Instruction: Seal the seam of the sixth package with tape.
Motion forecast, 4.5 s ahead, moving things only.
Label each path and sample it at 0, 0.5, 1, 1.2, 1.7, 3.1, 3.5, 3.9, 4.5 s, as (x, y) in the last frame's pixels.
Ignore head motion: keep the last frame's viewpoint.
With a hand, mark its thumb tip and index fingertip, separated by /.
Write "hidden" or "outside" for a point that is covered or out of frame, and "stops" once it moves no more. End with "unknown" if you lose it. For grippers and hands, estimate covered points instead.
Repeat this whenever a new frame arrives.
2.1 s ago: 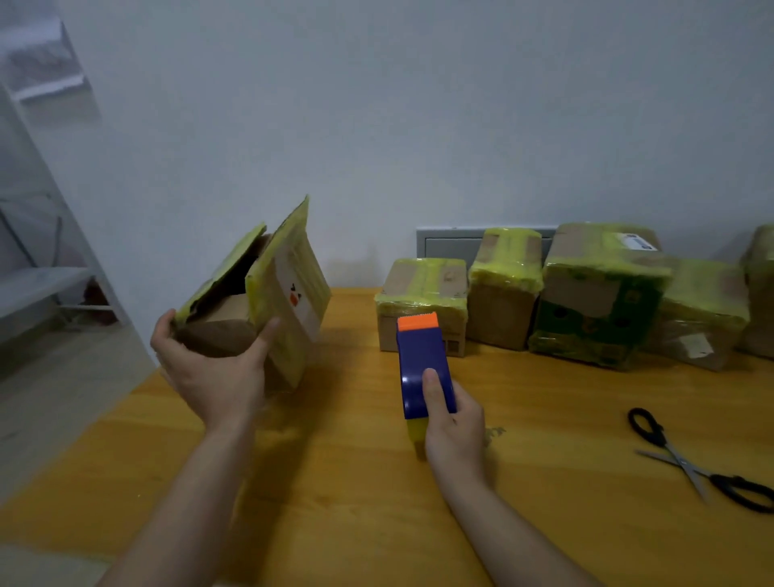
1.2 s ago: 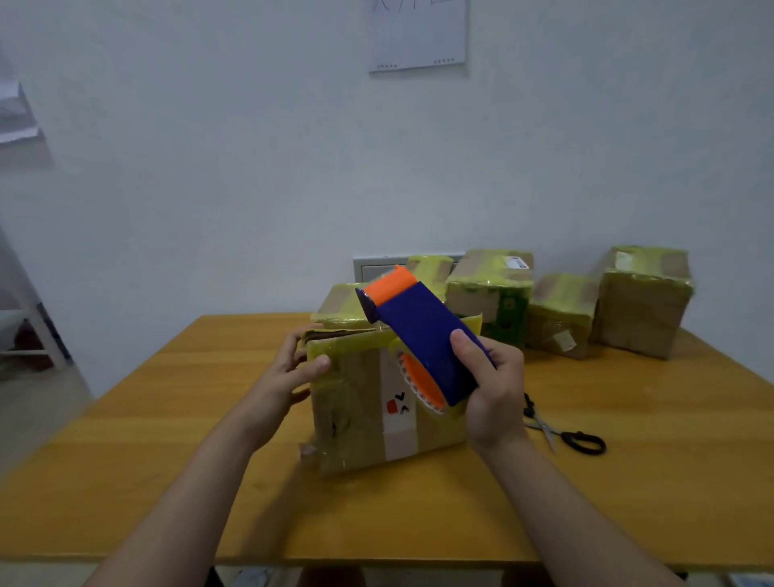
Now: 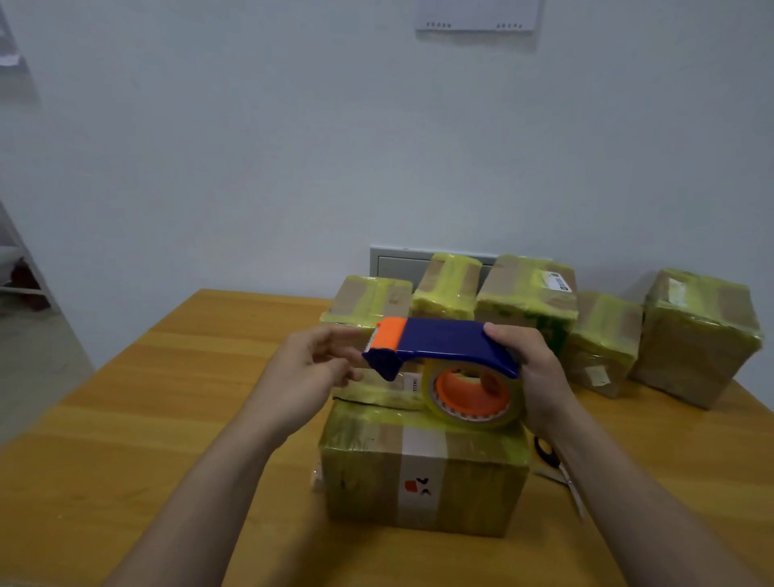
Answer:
cardboard box with yellow tape and red-logo white label: (423, 450) (423, 450) (423, 450) (423, 450) (423, 450) (380, 436) stops
blue and orange tape dispenser: (452, 364) (460, 367) (462, 365) (454, 368) (477, 376) (410, 357) (423, 357) (470, 363) (491, 369)
left hand: (345, 359)/(361, 332) (379, 355)/(413, 354) (385, 368)/(395, 361) (367, 367)/(377, 367) (354, 380)/(356, 382) (348, 455)/(348, 351) (351, 456)/(351, 351) (365, 460)/(358, 341) (421, 455)/(396, 346)
right hand: (485, 322)/(463, 350) (495, 329)/(476, 357) (499, 330)/(477, 354) (484, 321)/(458, 351) (484, 325)/(473, 358) (407, 313)/(410, 333) (424, 307)/(422, 333) (465, 313)/(467, 344) (494, 316)/(491, 341)

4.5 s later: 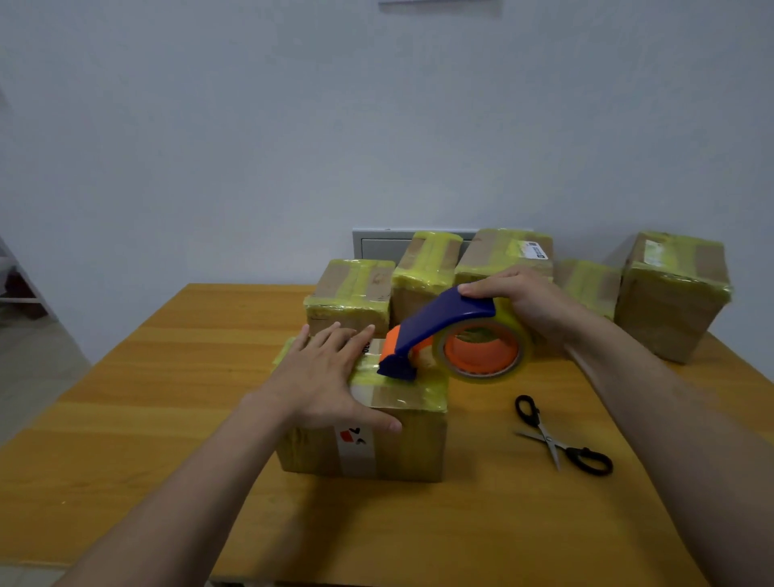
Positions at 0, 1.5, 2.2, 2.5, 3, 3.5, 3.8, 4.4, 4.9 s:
cardboard box with yellow tape and red-logo white label: (362, 409) (360, 409) (353, 405) (357, 409) (356, 409) (357, 403) (353, 398) (403, 398) (393, 381)
blue and orange tape dispenser: (458, 334) (509, 329) (517, 339) (513, 317) (418, 293) (404, 304) (399, 302) (431, 311) (417, 298)
left hand: (396, 420)/(374, 322) (458, 426)/(430, 327) (456, 352)/(420, 332) (455, 333)/(424, 316) (420, 418)/(404, 350) (358, 362)/(320, 319) (347, 359)/(323, 316) (364, 330)/(335, 302) (367, 342)/(357, 311)
right hand: (458, 283)/(458, 308) (465, 303)/(500, 307) (490, 305)/(531, 324) (508, 266)/(531, 304) (442, 261)/(422, 284) (429, 279)/(411, 281) (428, 279)/(408, 284) (477, 289)/(444, 292) (461, 273)/(428, 280)

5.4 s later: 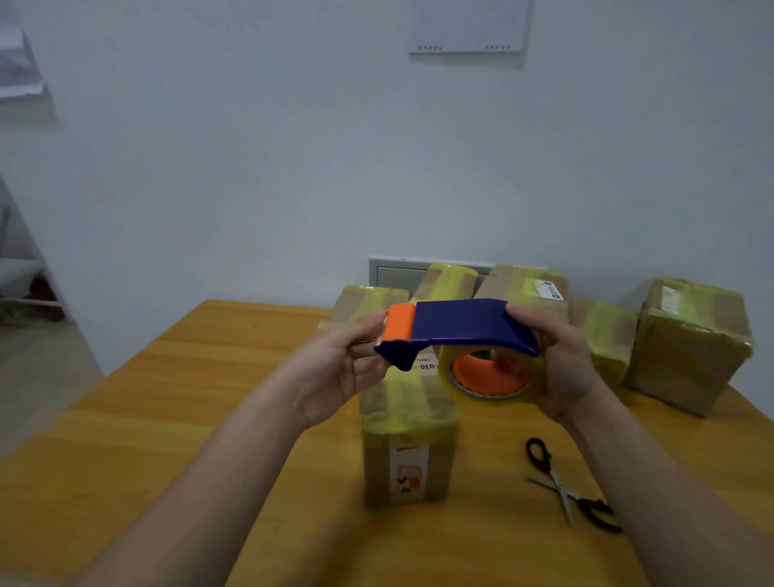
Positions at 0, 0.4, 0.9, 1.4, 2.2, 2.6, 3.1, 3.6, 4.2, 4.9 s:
blue and orange tape dispenser: (467, 345) (461, 356) (461, 352) (466, 361) (501, 381) (501, 390) (501, 389) (494, 385) (531, 389) (550, 389)
left hand: (387, 318)/(395, 333) (365, 352)/(412, 346) (377, 356)/(409, 349) (385, 377)/(391, 373) (369, 406)/(370, 406) (369, 412)/(371, 418) (369, 416)/(367, 422) (398, 360)/(395, 331) (423, 377)/(399, 340) (450, 374)/(393, 342)
right hand: (505, 309)/(483, 315) (498, 327)/(473, 320) (496, 315)/(473, 317) (502, 323)/(482, 335) (515, 334)/(513, 363) (510, 347)/(505, 373) (512, 350)/(494, 369) (502, 346)/(488, 363) (539, 346)/(540, 375) (557, 347)/(557, 376)

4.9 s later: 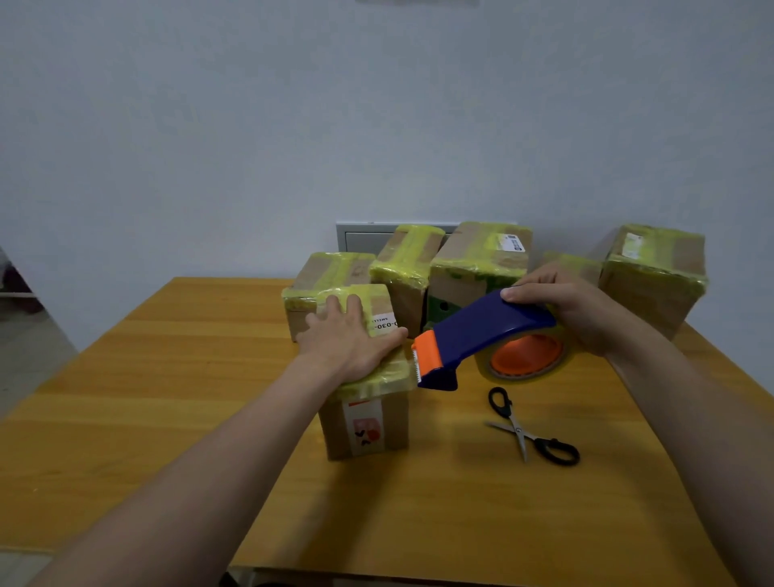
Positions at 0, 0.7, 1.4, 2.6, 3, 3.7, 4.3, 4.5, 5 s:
cardboard box with yellow tape and red-logo white label: (363, 373) (364, 374) (341, 387) (338, 393) (344, 395) (343, 399) (340, 405) (341, 408) (354, 398)
blue and orange tape dispenser: (496, 334) (481, 338) (454, 308) (377, 286) (376, 288) (377, 289) (378, 289) (380, 290) (394, 311)
left hand: (407, 330)/(353, 303) (411, 335)/(356, 303) (379, 377)/(368, 315) (316, 327)/(322, 302) (298, 327)/(300, 308) (311, 390)/(289, 330) (306, 402)/(294, 331) (307, 424)/(310, 348) (289, 344)/(311, 319)
right hand: (499, 292)/(505, 322) (445, 308)/(480, 314) (467, 257)/(471, 298) (396, 263)/(379, 281) (396, 262)/(382, 277) (399, 263)/(382, 281) (400, 264)/(384, 279) (403, 265)/(386, 277) (426, 270)/(405, 292)

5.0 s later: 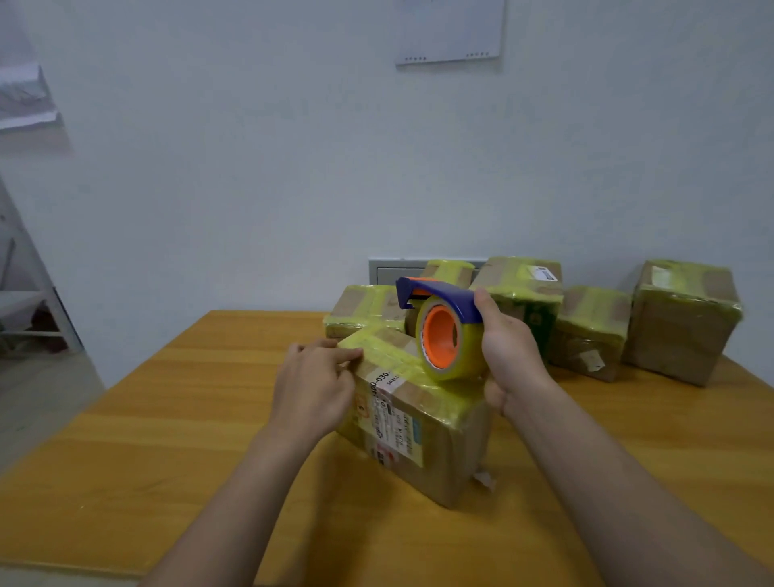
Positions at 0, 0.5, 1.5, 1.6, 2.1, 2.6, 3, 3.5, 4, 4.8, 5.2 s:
blue and orange tape dispenser: (446, 326) (470, 335) (461, 341) (460, 341) (454, 332) (459, 342) (458, 347) (461, 347) (457, 347) (500, 350) (516, 356)
left hand: (343, 359)/(361, 337) (395, 361)/(371, 322) (376, 341)/(379, 326) (369, 318)/(377, 316) (362, 303)/(388, 310) (377, 329)/(392, 334) (386, 361)/(391, 327) (391, 373)/(399, 329) (380, 350)/(396, 337) (371, 371)/(360, 356) (382, 386)/(380, 365)
right hand: (478, 285)/(456, 308) (504, 296)/(480, 306) (484, 295)/(467, 314) (484, 299)/(464, 314) (481, 290)/(456, 305) (490, 300)/(464, 315) (487, 304)/(460, 323) (489, 304)/(464, 323) (487, 305)/(462, 321) (515, 299)/(500, 324) (514, 302)/(522, 338)

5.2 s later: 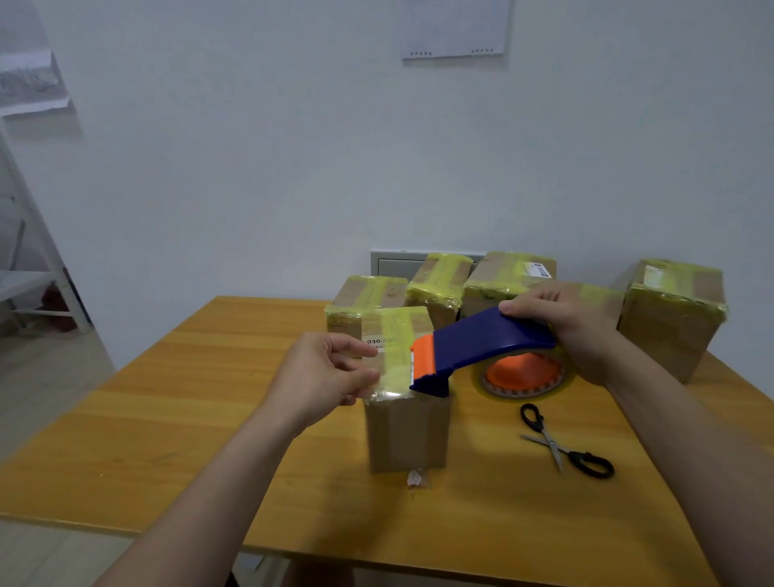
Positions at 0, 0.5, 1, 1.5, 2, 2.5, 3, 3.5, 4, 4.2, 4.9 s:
cardboard box with yellow tape and red-logo white label: (405, 390) (405, 390) (405, 390) (403, 386) (402, 384) (401, 384) (405, 384) (404, 384) (404, 386) (400, 386) (387, 387)
blue and orange tape dispenser: (498, 350) (489, 357) (484, 351) (486, 352) (506, 355) (532, 356) (532, 359) (506, 365) (485, 366) (471, 369) (447, 379)
left hand: (377, 373)/(375, 354) (378, 381)/(373, 361) (382, 381)/(364, 330) (407, 332)/(407, 315) (429, 342)/(409, 315) (435, 333)/(409, 319) (453, 344)/(410, 318) (456, 348)/(409, 320) (455, 357)/(421, 319) (443, 362)/(417, 323) (432, 351)/(423, 344)
right hand: (499, 300)/(505, 333) (481, 309)/(479, 338) (476, 306)/(481, 336) (481, 305)/(484, 339) (500, 308)/(510, 339) (525, 309)/(533, 340) (505, 311)/(530, 341) (471, 335)/(499, 355) (470, 347)/(485, 370) (454, 369)/(474, 387) (441, 376)/(452, 374)

